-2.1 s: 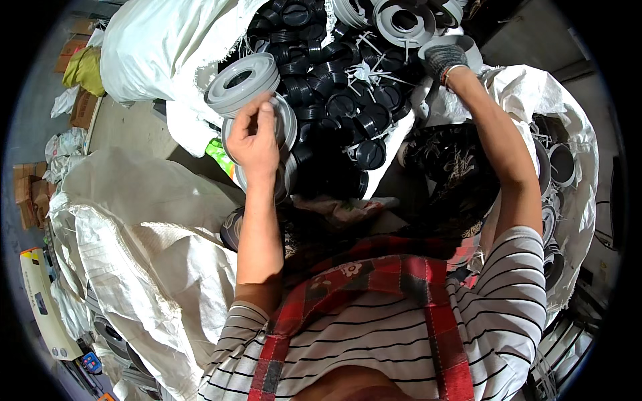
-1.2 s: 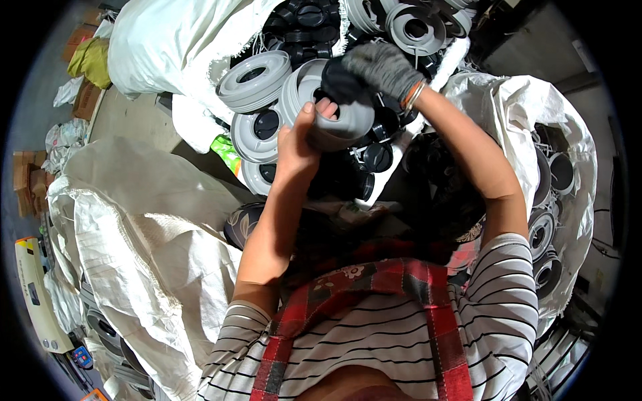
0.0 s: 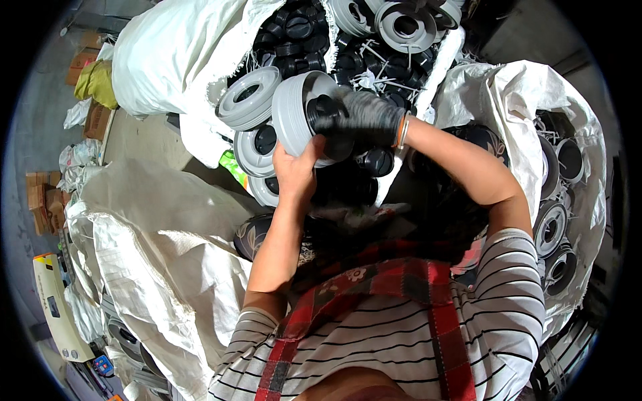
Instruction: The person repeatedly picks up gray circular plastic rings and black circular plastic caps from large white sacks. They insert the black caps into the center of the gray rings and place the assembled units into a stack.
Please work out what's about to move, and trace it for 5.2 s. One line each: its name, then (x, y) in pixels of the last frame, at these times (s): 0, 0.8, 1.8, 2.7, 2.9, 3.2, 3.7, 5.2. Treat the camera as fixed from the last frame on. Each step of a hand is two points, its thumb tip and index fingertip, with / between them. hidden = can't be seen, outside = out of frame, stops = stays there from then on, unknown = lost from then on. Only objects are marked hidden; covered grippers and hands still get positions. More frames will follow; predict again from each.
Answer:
gray plastic ring: (309, 117) (234, 88) (229, 84) stops
gray plastic ring: (405, 26) (392, 29) (293, 90) (298, 93) (301, 86) (300, 85) (246, 57) (220, 71)
black plastic cap: hidden hidden (307, 83) (317, 91) (319, 88) (322, 83) (227, 52) hidden
left hand: (322, 136)/(309, 125) (264, 106)/(254, 95) (287, 99)/(292, 85) (315, 115)/(302, 107) (327, 118)/(306, 104) (327, 118)/(300, 100) (280, 96)/(236, 61) (295, 97)/(304, 91)
right hand: (333, 139)/(310, 121) (395, 15)/(385, 2) (309, 98)/(305, 66) (323, 117)/(302, 93) (315, 75)/(305, 88) (315, 117)/(305, 88) (313, 43)/(317, 35) (321, 106)/(309, 61)

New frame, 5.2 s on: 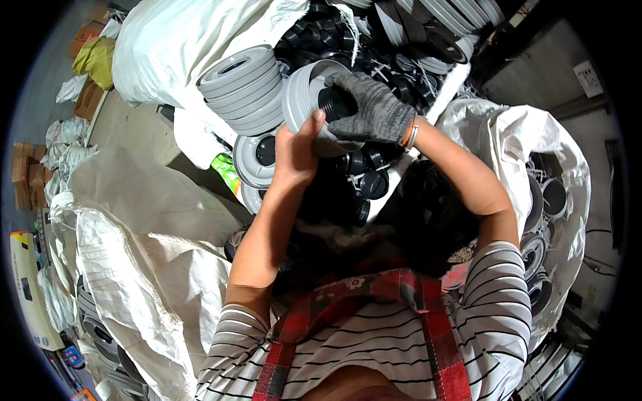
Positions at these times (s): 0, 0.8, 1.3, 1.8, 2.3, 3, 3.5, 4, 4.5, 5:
gray plastic ring: (319, 106) (322, 132) (320, 111) (214, 60) (229, 49) stops
gray plastic ring: hidden hidden hidden hidden (394, 14) (301, 106) (328, 125) (324, 107) (298, 88) (214, 29)
black plastic cap: (335, 103) (335, 128) (344, 113) hidden hidden hidden hidden hidden hidden hidden
black plastic cap: hidden hidden hidden hidden hidden (318, 73) (337, 124) (337, 107) hidden hidden
left hand: (315, 114)/(322, 108) (311, 126)/(320, 119) (341, 147)/(325, 122) (225, 70)/(192, 45) (271, 105)/(280, 93) (296, 112)/(305, 105) (306, 119)/(322, 124) (328, 130)/(324, 118) (326, 131)/(296, 98) (235, 25)/(214, 12)
right hand: (336, 126)/(331, 78) (342, 154)/(322, 125) (334, 143)/(333, 107) outside (383, 17)/(380, 10) (327, 85)/(333, 76) (341, 137)/(327, 109) (333, 128)/(335, 97) (344, 111)/(341, 95) (466, 9)/(473, 5)

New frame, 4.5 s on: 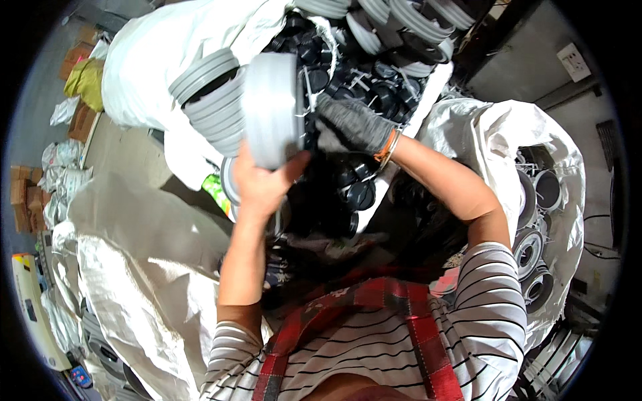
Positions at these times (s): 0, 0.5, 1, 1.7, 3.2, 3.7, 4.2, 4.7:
gray plastic ring: (272, 109) (189, 58) stops
gray plastic ring: hidden outside (282, 122) (274, 129) (300, 120) (300, 126) (307, 129) (308, 131)
black plastic cap: hidden hidden hidden (319, 77) (317, 115) (318, 121) (321, 130) (325, 129)
left hand: (301, 151)/(270, 121) (206, 54)/(187, 41) (272, 130)/(279, 126) (280, 127)/(283, 125) (316, 148)/(307, 141) (314, 148)/(307, 137) (291, 134)/(301, 132) (319, 149)/(316, 147)
right hand: (318, 128)/(315, 111) (438, 7)/(445, 2) (310, 71)/(311, 64) (319, 78)/(325, 66) (313, 140)/(315, 120) (315, 151)/(316, 101) (315, 158)/(321, 112) (332, 145)/(319, 118)

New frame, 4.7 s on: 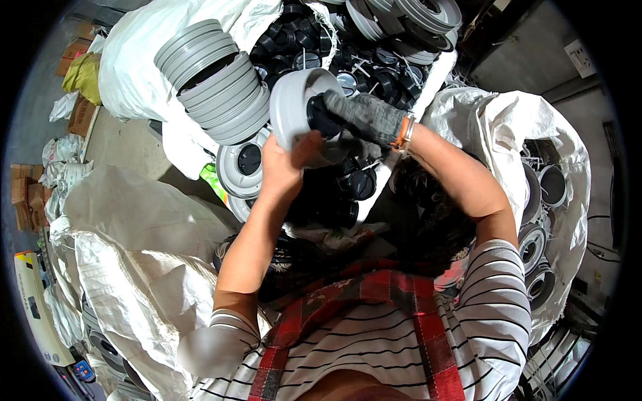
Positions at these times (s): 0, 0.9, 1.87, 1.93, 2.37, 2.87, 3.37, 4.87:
gray plastic ring: (307, 114) (315, 124) (309, 114) (309, 114) (310, 111) (345, 135) (361, 152) (361, 152)
gray plastic ring: (429, 9) (429, 9) (429, 9) (429, 9) (429, 9) (439, 7) (273, 98) (315, 103)
black plastic cap: (325, 113) (327, 123) (323, 113) (324, 110) (334, 111) (344, 133) (345, 138) hidden
black plastic cap: hidden hidden hidden hidden hidden hidden (343, 54) (345, 100)
left hand: (319, 133)/(316, 131) (295, 119)/(309, 118) (315, 136)/(312, 123) (317, 134)/(315, 121) (336, 151)/(319, 129) (352, 168)/(341, 135) (290, 110)/(286, 99) (340, 155)/(315, 118)
right hand: (332, 130)/(319, 101) (330, 135)/(321, 108) (324, 134)/(336, 124) (329, 133)/(329, 101) (326, 124)/(326, 93) (414, 11)/(425, 13) (336, 58)/(337, 52) (337, 83)/(334, 90)

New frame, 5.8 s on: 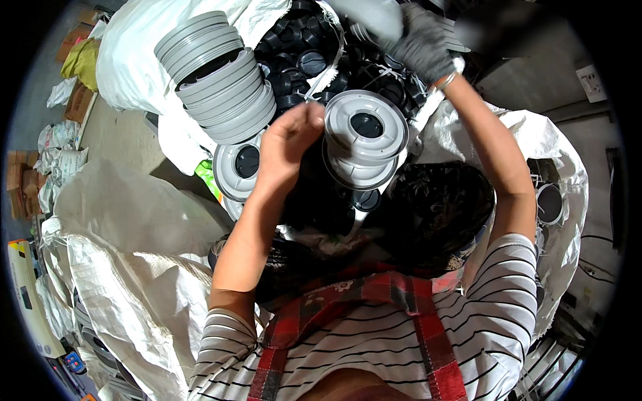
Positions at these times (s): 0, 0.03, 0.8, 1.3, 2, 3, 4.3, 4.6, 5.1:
gray plastic ring: (369, 14) (345, 25) (271, 102) (301, 116) (306, 107) (358, 100) stops
gray plastic ring: hidden hidden (411, 54) (411, 54) (411, 54) (372, 11) (279, 115) (276, 113) (291, 97)
black plastic cap: hidden hidden (347, 48) (316, 117) (328, 111) (345, 97) hidden hidden hidden
black plastic cap: hidden hidden hidden hidden hidden hidden (299, 110) (302, 105) (318, 94)
left hand: (311, 118)/(315, 103) (297, 109)/(308, 98) (280, 109)/(285, 100) (286, 126)/(298, 109) (324, 141)/(309, 123) (304, 113)/(286, 88) (273, 130)/(282, 104) (291, 137)/(289, 118) (323, 148)/(302, 117)
right hand: (378, 39)/(401, 14) (367, 56)/(382, 22) (355, 41)/(362, 36) (314, 141)/(308, 83) (317, 132)/(324, 113) (359, 35)/(358, 28) (309, 131)/(289, 76) (297, 129)/(301, 83) (312, 111)/(317, 93)

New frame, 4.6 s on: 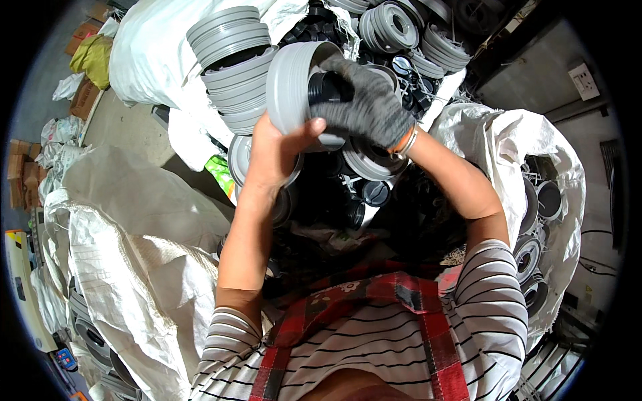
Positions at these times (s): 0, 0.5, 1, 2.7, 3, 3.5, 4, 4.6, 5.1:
gray plastic ring: (381, 85) (381, 85) (381, 85) (381, 85) (381, 85) hidden hidden hidden (399, 106)
gray plastic ring: (306, 94) (318, 83) (341, 96) (334, 105) (334, 105) hidden hidden (341, 107) (390, 72)
gray plastic ring: (389, 27) (389, 27) (386, 25) (255, 73) (264, 79) (293, 116) (288, 111) (249, 99) (288, 119)
black plastic cap: (327, 91) (341, 83) (334, 90) (327, 100) (327, 100) hidden hidden hidden hidden
black plastic cap: hidden hidden hidden (326, 36) (294, 46) (322, 102) (330, 102) (313, 103) (300, 104)
left hand: (316, 119)/(312, 105) (344, 132)/(324, 105) (351, 142)/(344, 95) (259, 86)/(262, 82) (258, 89)/(273, 77) (281, 115)/(305, 94) (318, 136)/(307, 106) (307, 125)/(268, 90) (264, 121)/(279, 91)
right hand: (320, 114)/(324, 74) (335, 97)/(338, 85) (384, 37)/(399, 24) (339, 38)/(329, 29) (309, 60)/(304, 32) (339, 133)/(304, 71) (317, 83)/(322, 103) (341, 82)/(357, 68) (417, 97)/(405, 78)

